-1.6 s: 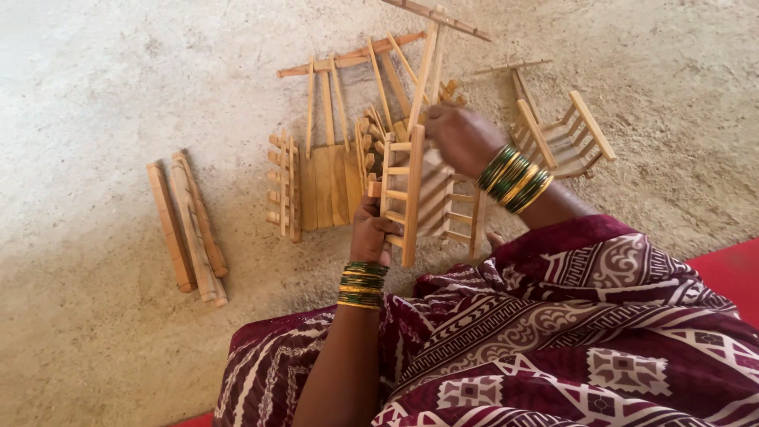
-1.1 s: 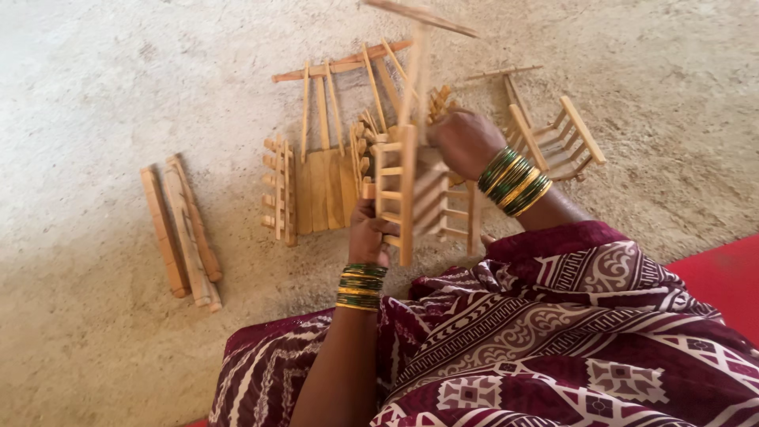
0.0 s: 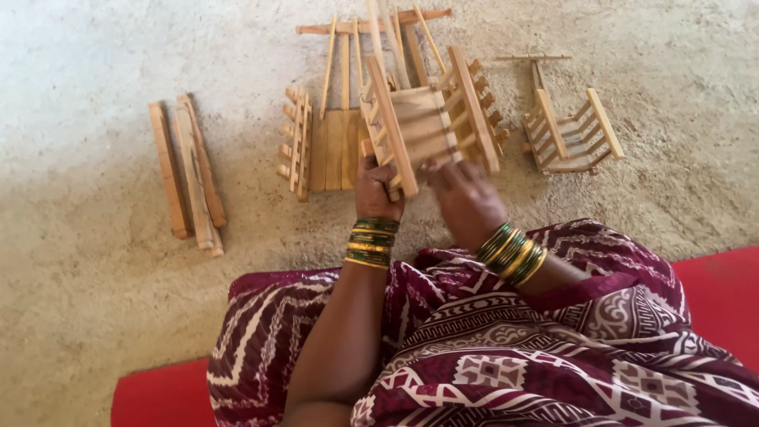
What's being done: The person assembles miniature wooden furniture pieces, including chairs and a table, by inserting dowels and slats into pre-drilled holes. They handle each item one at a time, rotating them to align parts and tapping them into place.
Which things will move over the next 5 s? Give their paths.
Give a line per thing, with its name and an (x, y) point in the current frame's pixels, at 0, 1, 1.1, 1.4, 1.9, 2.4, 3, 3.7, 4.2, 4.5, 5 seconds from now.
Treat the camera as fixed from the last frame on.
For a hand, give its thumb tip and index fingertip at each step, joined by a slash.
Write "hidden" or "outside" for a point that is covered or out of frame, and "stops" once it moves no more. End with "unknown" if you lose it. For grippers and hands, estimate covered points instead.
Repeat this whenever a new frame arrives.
miniature wooden cart with ladder sides and T-shaped yoke: (422, 121) (400, 117) (400, 111) (410, 113) (425, 118) (425, 117) (410, 107) (437, 116) (437, 116) (478, 143) (468, 148)
small piece of reddish sandpaper: hidden (472, 142) (469, 145) (450, 159) (417, 183) (441, 161) (469, 137) hidden hidden hidden hidden
left hand: (391, 170)/(386, 144) (373, 152)/(374, 136) (370, 152)/(380, 138) (383, 146)/(389, 140) (392, 141)/(408, 130) (394, 145)/(401, 140) (385, 144)/(388, 128) (421, 171)/(402, 128) (416, 165)/(399, 149) (436, 178)/(417, 138) (432, 148)/(424, 145)
right hand: (445, 193)/(431, 169) (463, 160)/(459, 151) (474, 155)/(472, 147) (437, 168)/(435, 160) (426, 197)/(420, 184) (428, 186)/(424, 172) (467, 150)/(465, 143) (423, 73)/(423, 63) (549, 96)/(544, 97) (508, 141)/(498, 134) (506, 134)/(503, 128)

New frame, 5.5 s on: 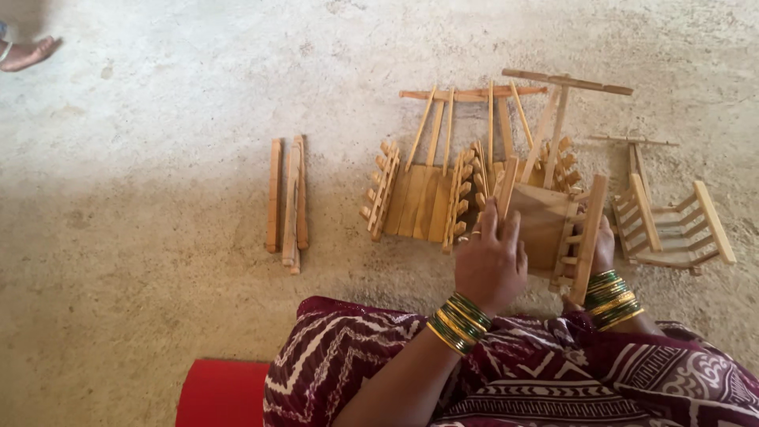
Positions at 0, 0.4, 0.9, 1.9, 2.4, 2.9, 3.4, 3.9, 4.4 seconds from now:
miniature wooden cart with ladder sides and T-shaped yoke: (546, 225) (547, 220) (529, 222) (491, 204) (493, 201) (510, 212) (519, 221) (529, 219) (532, 219)
left hand: (519, 242)/(511, 205) (526, 239)/(494, 190) (499, 231)/(475, 217) (464, 234)/(439, 203) (470, 236)/(445, 199) (494, 246)/(456, 197) (517, 254)/(471, 197) (513, 254)/(475, 193) (519, 251)/(475, 193)
right hand: (581, 212)/(578, 204) (588, 211)/(576, 213) (572, 216)/(576, 213) (574, 180)/(569, 171) (542, 214)/(542, 223) (551, 206)/(545, 201) (524, 210)/(525, 191) (539, 175)/(534, 173) (566, 156)/(557, 152)

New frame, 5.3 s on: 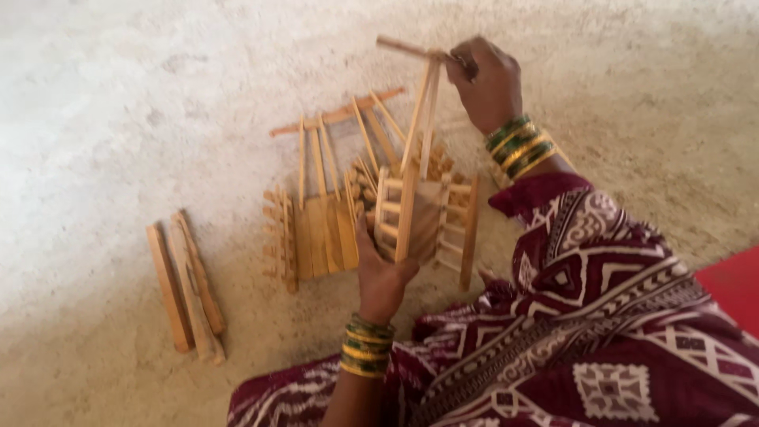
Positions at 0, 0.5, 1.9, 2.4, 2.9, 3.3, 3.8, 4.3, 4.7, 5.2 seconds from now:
miniature wooden cart with ladder sides and T-shaped yoke: (423, 216) (421, 219) (407, 215) (414, 226) (415, 213) (392, 216) (353, 210) (360, 213) (357, 210) (354, 207)
small piece of reddish sandpaper: (454, 63) (445, 122) (460, 110) hidden hidden hidden (397, 177) (395, 186) (400, 190) (401, 177)
left hand: (412, 258)/(364, 212) (409, 259)/(360, 211) (388, 256)/(357, 215) (382, 240)/(385, 248) (430, 258)/(397, 225) (464, 284)/(421, 221) (347, 243)/(363, 260) (360, 245)/(373, 255) (363, 243)/(372, 266) (365, 244)/(371, 256)
right hand: (452, 56)/(458, 54) (438, 119)/(438, 124) (465, 100)/(464, 95) (464, 197)/(457, 194) (455, 192)/(448, 187) (429, 192)/(424, 191) (405, 186)/(406, 180) (401, 188)/(399, 185) (404, 191)/(399, 188) (411, 186)/(406, 180)

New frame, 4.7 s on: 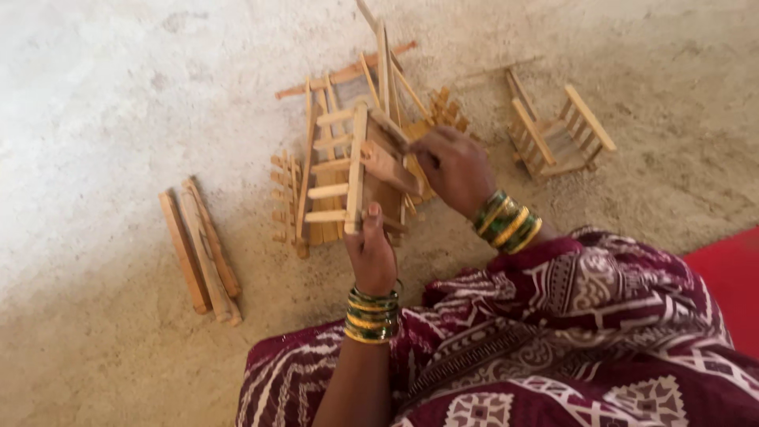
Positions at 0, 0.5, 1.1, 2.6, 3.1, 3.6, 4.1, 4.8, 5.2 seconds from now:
miniature wooden cart with ladder sides and T-shaped yoke: (365, 172) (362, 168) (365, 171) (359, 167) (353, 170) (349, 174) (360, 169) (340, 168) (349, 170)
small piece of reddish sandpaper: (409, 149) (409, 136) (401, 124) (409, 106) (395, 114) (404, 120) (386, 131) (403, 188) (404, 191)
left hand: (372, 206)/(381, 230) (373, 207)/(380, 219) (383, 212)/(386, 211) (372, 227)/(371, 213) (368, 225)/(366, 216) (364, 221)/(353, 202) (374, 209)/(376, 207) (337, 203)/(342, 185) (351, 205)/(370, 201)
right hand: (413, 151)/(408, 148) (420, 146)/(415, 139) (418, 146)/(411, 140) (419, 107)/(417, 102) (408, 108)/(397, 112) (411, 120)/(405, 117) (404, 138)/(401, 131) (411, 187)/(400, 180) (388, 207)/(379, 190)

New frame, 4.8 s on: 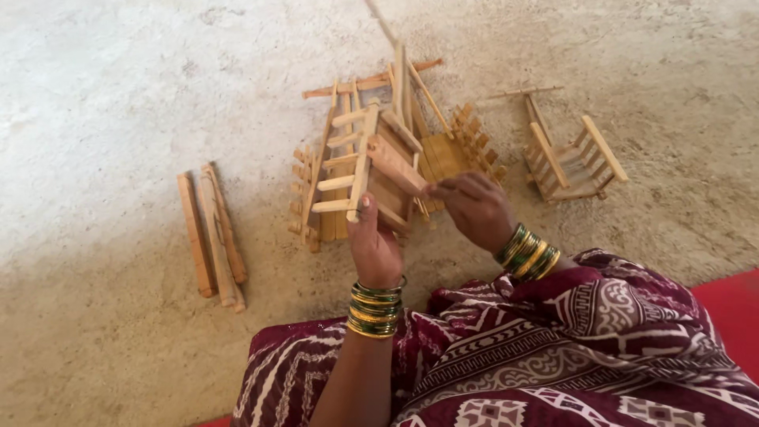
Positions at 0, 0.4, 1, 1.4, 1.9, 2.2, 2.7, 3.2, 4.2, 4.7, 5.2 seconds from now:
miniature wooden cart with ladder sides and T-shaped yoke: (370, 166) (379, 168) (374, 168) (377, 168) (386, 171) (387, 170) (381, 169) (383, 168) (384, 168) (391, 167) (405, 163)
small piece of reddish sandpaper: (428, 192) (427, 195) (426, 200) (423, 197) (399, 217) (398, 214) (422, 211) (452, 198) (433, 149) (429, 128) (446, 115)
left hand: (363, 199)/(369, 183) (377, 202)/(394, 200) (376, 207)/(384, 201) (379, 208)/(384, 204) (371, 213)/(399, 216) (377, 215)/(404, 219) (362, 211)/(374, 204) (363, 212)/(372, 197) (383, 215)/(386, 197) (397, 214)/(404, 201) (419, 217)/(417, 191)
right hand: (435, 192)/(426, 184) (411, 208)/(405, 191) (430, 207)/(419, 203) (434, 206)/(427, 198) (423, 218)/(410, 214) (426, 227)/(417, 213) (431, 219)/(429, 216) (457, 190)/(450, 190) (447, 156)/(442, 155) (442, 130)/(436, 125) (449, 106)/(444, 118)

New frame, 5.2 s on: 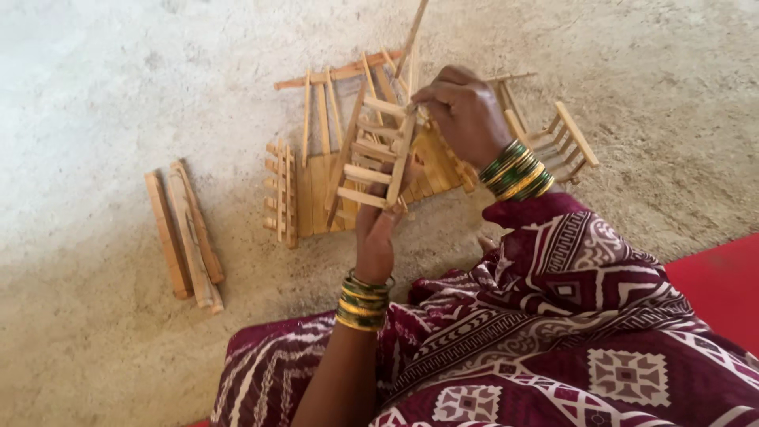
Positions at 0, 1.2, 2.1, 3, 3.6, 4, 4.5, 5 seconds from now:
miniature wooden cart with ladder sides and T-shaped yoke: (377, 154) (384, 158) (392, 166) (405, 159) (410, 188) (410, 184) (413, 170) (418, 183)
small piece of reddish sandpaper: (415, 104) (445, 119) (453, 79) hidden hidden hidden hidden hidden
left hand: (392, 209)/(391, 182) (449, 213)/(443, 183) (398, 202)/(381, 180) (389, 174)/(404, 178) (412, 217)/(390, 176) (412, 218)/(390, 173) (412, 215)/(388, 176) (408, 225)/(394, 183)
right hand: (418, 96)/(414, 108) (439, 127)/(427, 131) (460, 82)/(462, 84) (378, 194)/(370, 181) (383, 157)/(379, 158) (404, 166)/(389, 156) (400, 208)/(397, 209) (422, 125)/(407, 131)

